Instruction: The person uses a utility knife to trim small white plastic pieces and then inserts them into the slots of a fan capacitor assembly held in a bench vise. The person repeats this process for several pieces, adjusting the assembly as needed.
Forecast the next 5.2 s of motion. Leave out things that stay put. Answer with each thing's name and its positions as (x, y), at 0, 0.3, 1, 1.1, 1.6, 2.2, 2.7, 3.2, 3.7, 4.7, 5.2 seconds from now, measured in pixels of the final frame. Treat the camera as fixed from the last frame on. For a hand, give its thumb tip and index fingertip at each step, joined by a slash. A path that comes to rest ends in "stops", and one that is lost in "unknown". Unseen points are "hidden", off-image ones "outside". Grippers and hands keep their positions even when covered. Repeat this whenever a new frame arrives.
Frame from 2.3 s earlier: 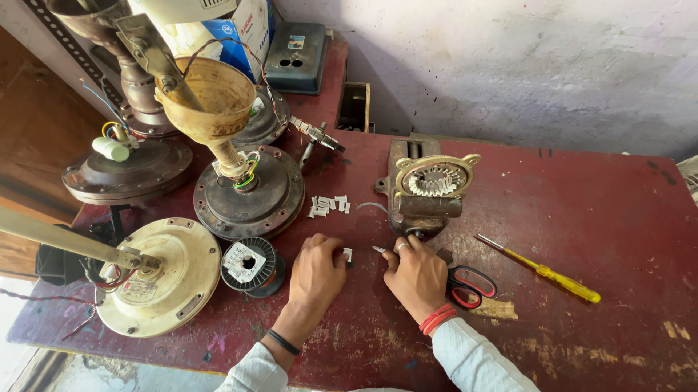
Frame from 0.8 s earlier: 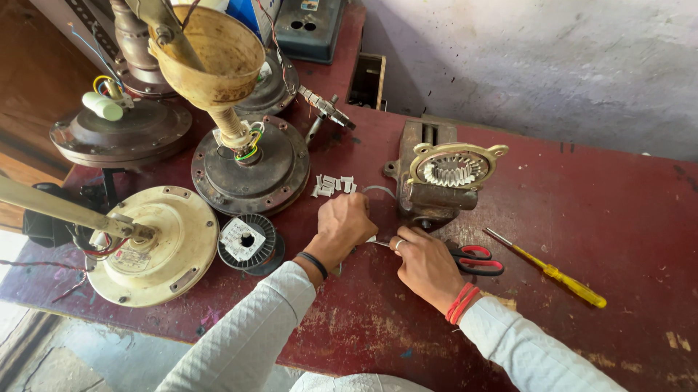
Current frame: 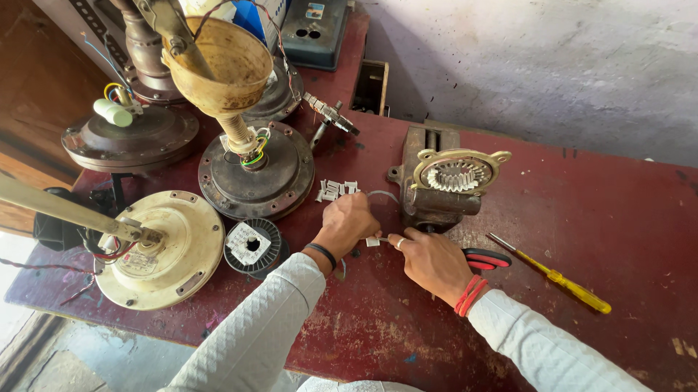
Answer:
red and black scissors: (447, 252) (448, 250) (447, 260) (445, 267) (442, 270) (443, 275) (440, 273) (442, 273) (435, 283) (431, 283) (438, 265)
left hand: (380, 232)/(362, 216) (378, 229)/(366, 219) (374, 228)/(371, 220) (377, 234)/(371, 227) (362, 239)/(366, 230) (367, 247)/(353, 235) (369, 247)/(354, 235) (372, 242)/(358, 221) (371, 250)/(358, 231) (359, 245)/(362, 234) (360, 239)/(364, 236)
right hand: (410, 250)/(393, 238) (412, 249)/(395, 234) (410, 260)/(395, 245) (407, 263)/(395, 250) (402, 264)/(395, 250) (392, 251)/(400, 252) (386, 253)/(392, 254) (391, 250)/(395, 253) (393, 258)/(392, 250) (389, 252)/(393, 247) (390, 256)/(391, 252)

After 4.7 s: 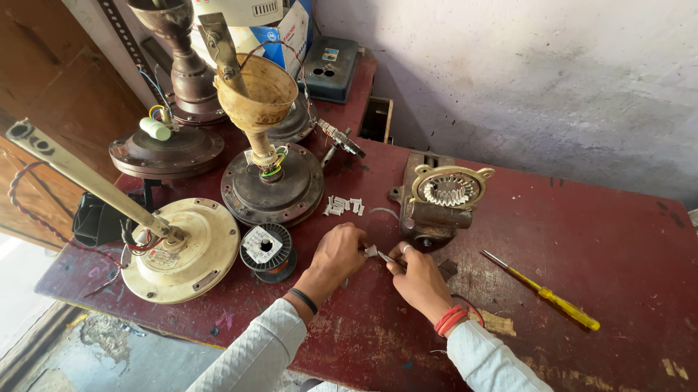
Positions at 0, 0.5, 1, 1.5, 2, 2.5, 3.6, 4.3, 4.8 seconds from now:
red and black scissors: (430, 292) (436, 275) (437, 273) (437, 276) (440, 277) (437, 287) (439, 278) (443, 274) (439, 285)
left hand: (362, 255)/(366, 245) (363, 250)/(368, 248) (376, 247)/(369, 236) (381, 250)/(367, 239) (379, 247)/(369, 234) (383, 253)/(370, 240) (378, 267)/(370, 253) (380, 262)/(367, 236) (370, 262)/(366, 252)
right hand: (390, 262)/(394, 257) (391, 266)/(392, 262) (401, 272)/(389, 260) (401, 272)/(393, 260) (402, 273)/(393, 257) (399, 282)/(392, 266) (394, 270)/(400, 269) (399, 258)/(402, 260) (395, 265)/(395, 258)

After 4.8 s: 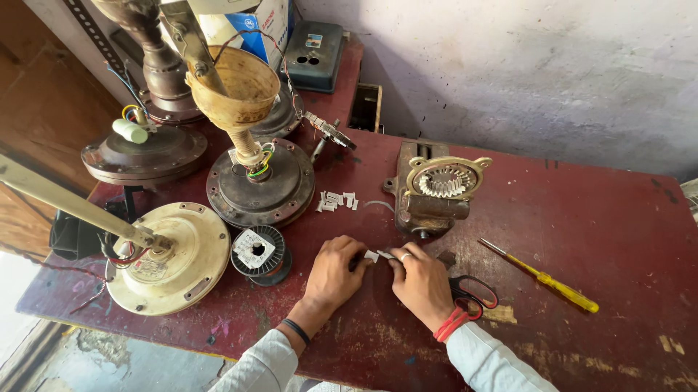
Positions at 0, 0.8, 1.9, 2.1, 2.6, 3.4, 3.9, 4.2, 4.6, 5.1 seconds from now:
red and black scissors: (440, 281) (435, 252) (438, 260) (439, 267) (439, 263) (505, 318) (500, 315) stops
small white plastic piece: (372, 256) (378, 256) (374, 259) (375, 259) (373, 259) (374, 261) (405, 292) (401, 288) (399, 269) (403, 265)
left hand: (368, 260)/(364, 250) (366, 259)/(371, 251) (372, 264)/(376, 252) (369, 260)/(375, 252) (369, 259)/(373, 253) (372, 267)/(374, 256) (399, 298)/(402, 292) (401, 294)/(404, 287) (398, 272)/(400, 271) (401, 264)/(401, 263)
right hand: (394, 262)/(394, 254) (396, 254)/(391, 249) (398, 267)/(391, 255) (398, 266)/(391, 256) (397, 263)/(393, 260) (460, 293)/(464, 289) (416, 299)/(405, 289) (410, 287)/(403, 291) (403, 279)/(401, 277) (407, 268)/(406, 270)

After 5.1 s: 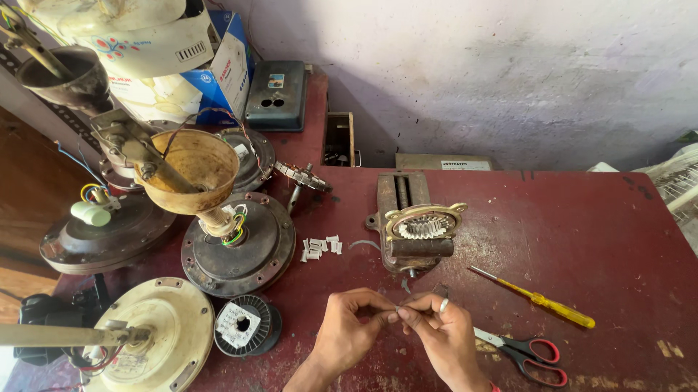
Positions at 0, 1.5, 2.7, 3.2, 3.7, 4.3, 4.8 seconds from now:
small white plastic piece: (397, 311) (407, 312) (445, 228) (441, 229) (440, 228) (448, 233) (444, 225)
left hand: (395, 316)/(395, 312) (404, 318)/(406, 290) (384, 319)/(387, 308) (391, 317)/(396, 305) (442, 280)/(437, 229) (437, 254)/(438, 241) (403, 288)/(398, 271)
right hand: (402, 313)/(401, 313) (416, 325)/(412, 307) (444, 235)/(446, 229) (442, 234)/(445, 227) (442, 236)/(445, 227) (454, 240)/(463, 237) (450, 226)/(473, 227)

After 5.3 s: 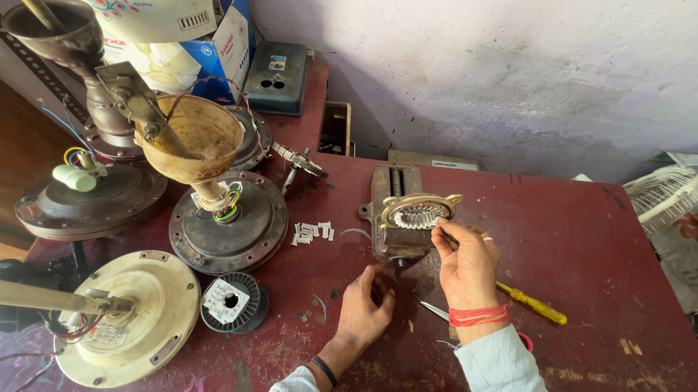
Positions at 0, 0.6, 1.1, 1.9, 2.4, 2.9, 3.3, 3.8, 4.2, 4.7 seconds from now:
yellow screwdriver: (510, 292) (510, 292) (510, 292) (510, 292) (510, 292) (510, 292) (510, 292) (510, 292) (510, 292) (530, 269)
left hand: (390, 294)/(384, 274) (389, 295)/(388, 287) (389, 296)/(389, 288) (388, 297)/(390, 289) (388, 298)/(390, 290) (389, 297)/(389, 291) (389, 299)/(389, 292) (382, 235)/(381, 217) (387, 229)/(381, 205) (442, 200)/(449, 196)
right hand: (446, 223)/(466, 227) (447, 221)/(451, 224) (440, 224)/(444, 222) (443, 221)/(445, 226) (439, 222)/(440, 228) (439, 223)/(449, 221) (440, 223)/(452, 220) (448, 226)/(447, 218) (460, 234)/(463, 219) (530, 284)/(535, 278)

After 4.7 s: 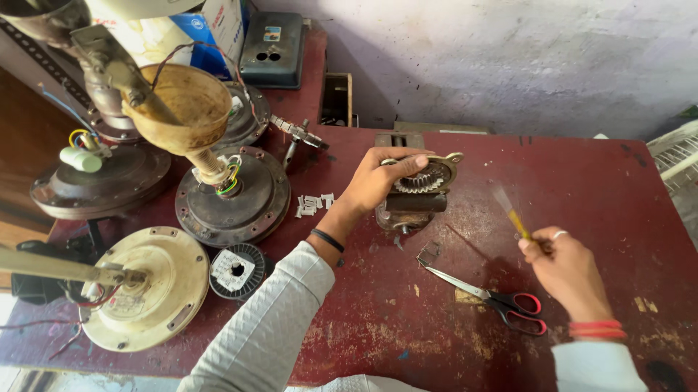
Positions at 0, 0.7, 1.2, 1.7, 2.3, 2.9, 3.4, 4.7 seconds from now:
yellow screwdriver: (521, 229) (519, 242) (473, 223) (447, 223) (448, 218) (442, 218) (415, 208) (498, 284)
metal vise screw: (404, 229) (404, 229) (404, 229) (404, 229) (401, 224) (397, 224) (388, 220) (393, 230)
left hand: (424, 160)/(434, 157) (453, 162)/(452, 164) (452, 165)/(450, 167) (453, 166)/(452, 169) (448, 164)/(447, 165) (447, 165)/(447, 169) (442, 167)/(441, 171) (441, 180)/(444, 175)
right hand: (523, 244)/(529, 239) (513, 225)/(494, 234) (472, 207)/(461, 220) (445, 213)/(438, 222) (514, 186)/(503, 207) (478, 173)/(488, 198) (422, 191)/(427, 182) (396, 229)/(391, 233)

